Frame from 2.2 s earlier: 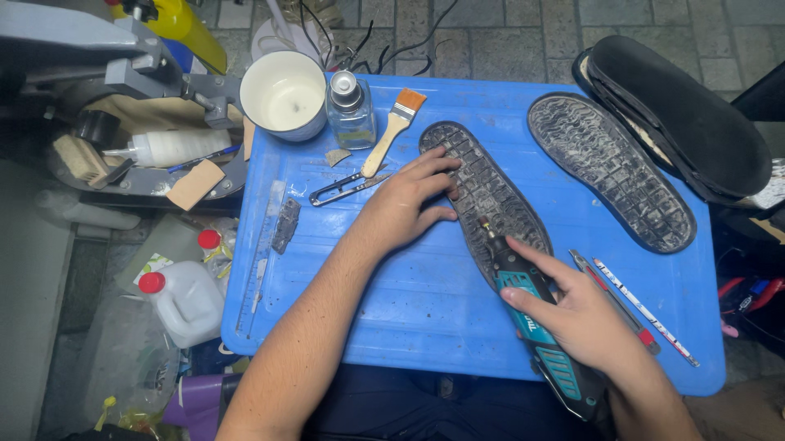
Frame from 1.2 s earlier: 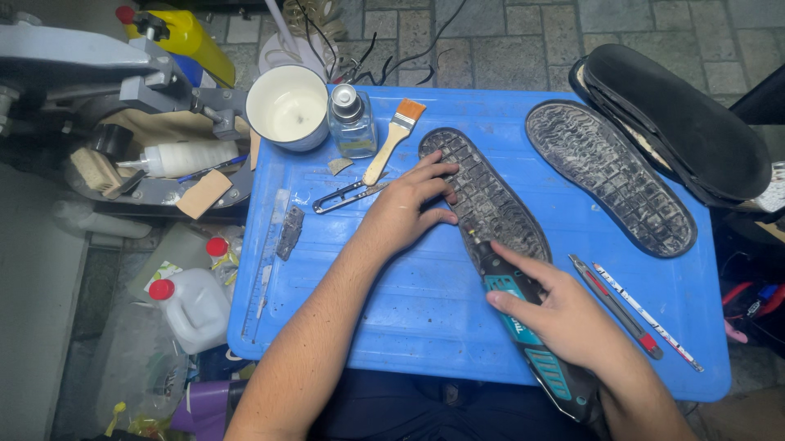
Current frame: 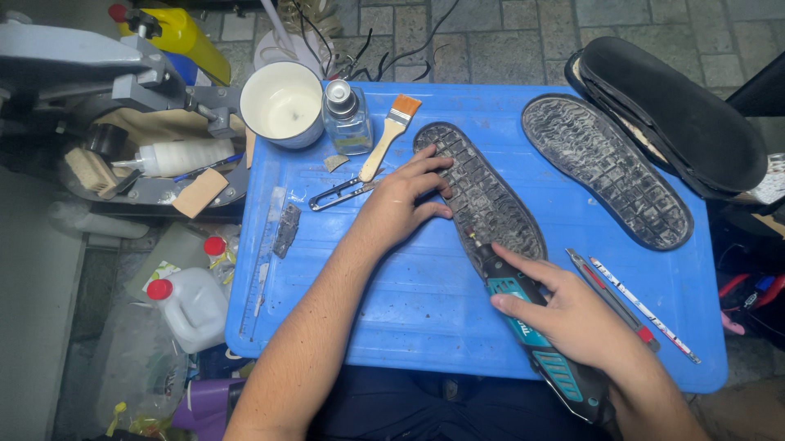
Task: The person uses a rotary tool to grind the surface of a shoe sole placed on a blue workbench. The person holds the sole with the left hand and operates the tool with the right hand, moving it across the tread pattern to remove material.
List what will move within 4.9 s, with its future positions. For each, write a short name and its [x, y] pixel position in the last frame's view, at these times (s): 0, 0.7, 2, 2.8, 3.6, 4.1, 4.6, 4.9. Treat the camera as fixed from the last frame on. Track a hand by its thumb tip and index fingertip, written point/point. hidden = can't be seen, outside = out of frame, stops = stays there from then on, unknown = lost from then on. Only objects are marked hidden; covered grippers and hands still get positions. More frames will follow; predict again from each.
black rubber shoe sole: [481, 200] [478, 199] [478, 197] [475, 185] [468, 171] [454, 130] [452, 125] [451, 124]
teal Makita rotary tool: [530, 330] [548, 333] [547, 326] [570, 289] [533, 279] [521, 274] [507, 278] [514, 275]
left hand: [451, 217]/[443, 197] [450, 216]/[442, 194] [447, 213]/[441, 191] [448, 194]/[441, 170] [462, 223]/[458, 156] [459, 199]/[441, 112] stops
right hand: [492, 299]/[488, 243] [504, 302]/[505, 251] [502, 296]/[504, 247] [551, 260]/[547, 208] [515, 254]/[512, 202] [498, 243]/[502, 193] [478, 243]/[478, 195] [489, 236]/[483, 195]

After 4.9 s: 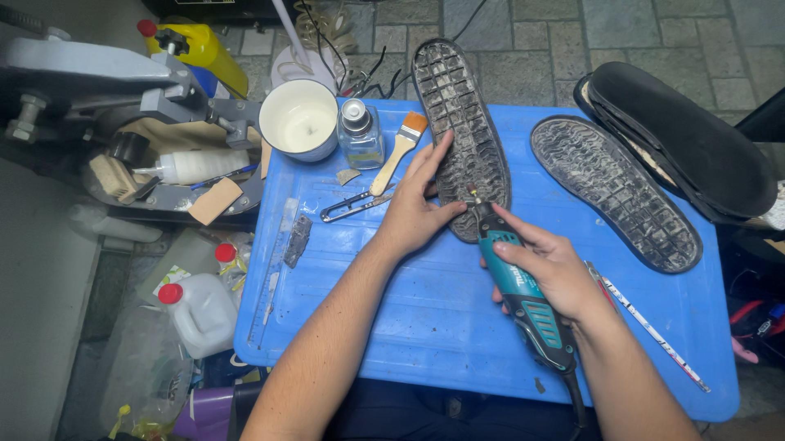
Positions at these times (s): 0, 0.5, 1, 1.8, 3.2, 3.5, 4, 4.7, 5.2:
black rubber shoe sole: [464, 138] [473, 139] [478, 140] [476, 133] [479, 134] [478, 134] [475, 140] [468, 124] [465, 124]
left hand: [465, 210]/[451, 127] [459, 222]/[449, 128] [443, 224]/[454, 131] [454, 223]/[457, 131] [456, 226]/[461, 135] [456, 225]/[462, 135] [455, 212]/[454, 129] [453, 201]/[450, 125] [450, 185]/[446, 125]
right hand: [498, 249]/[493, 208] [494, 253]/[490, 209] [494, 253]/[490, 207] [489, 255]/[482, 211] [499, 244]/[496, 199] [495, 246]/[491, 201] [514, 253]/[508, 207] [498, 262]/[491, 218] [502, 256]/[497, 212]

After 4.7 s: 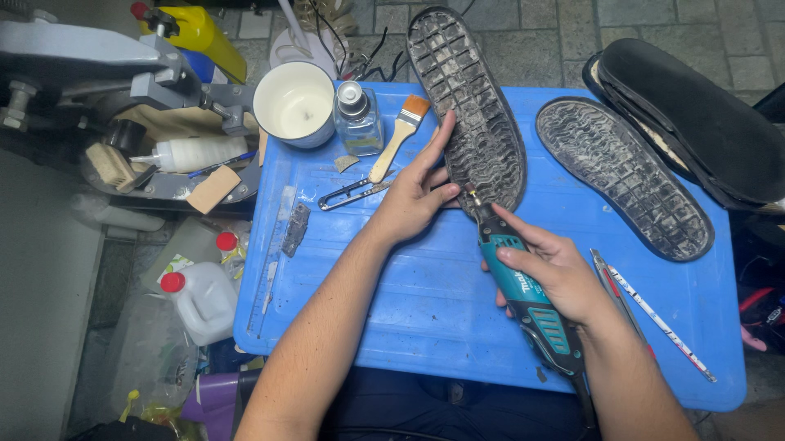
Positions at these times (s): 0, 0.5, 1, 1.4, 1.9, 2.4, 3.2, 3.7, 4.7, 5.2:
black rubber shoe sole: [470, 111] [466, 111] [468, 113] [467, 110] [461, 108] [462, 114] [464, 127] [463, 127] [471, 130] [471, 134]
left hand: [455, 192]/[450, 113] [452, 176]/[446, 113] stops

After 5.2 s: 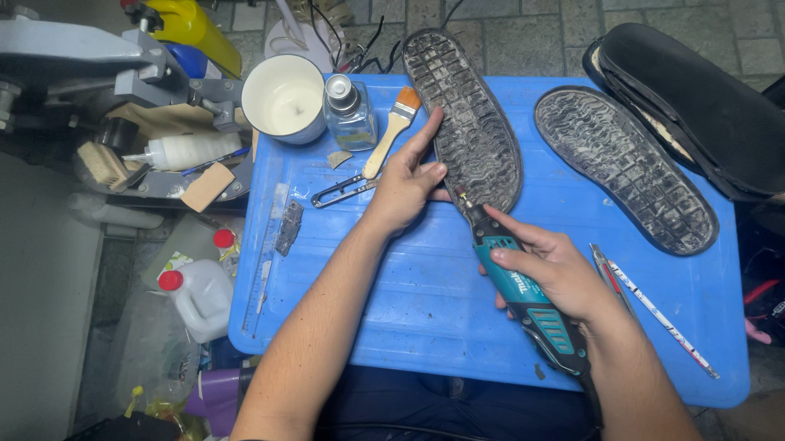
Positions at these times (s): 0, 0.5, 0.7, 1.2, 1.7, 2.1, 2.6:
black rubber shoe sole: [466, 125] [473, 125] [480, 144] [478, 193] [477, 199] [474, 196] [480, 205]
teal Makita rotary tool: [521, 288] [527, 286] [568, 267] [591, 240] [602, 240] [599, 247] [608, 241]
left hand: [444, 167]/[438, 109] [447, 174]/[448, 116] [442, 186]/[463, 134] [471, 247]/[456, 192] [509, 263]/[513, 245] [529, 258]/[524, 250] [517, 234]/[526, 202]
right hand: [495, 256]/[484, 210] [502, 255]/[492, 208] [560, 234]/[552, 181] [612, 202]/[616, 153] [637, 193]/[647, 150] [631, 203]/[647, 157] [640, 206]/[660, 157]

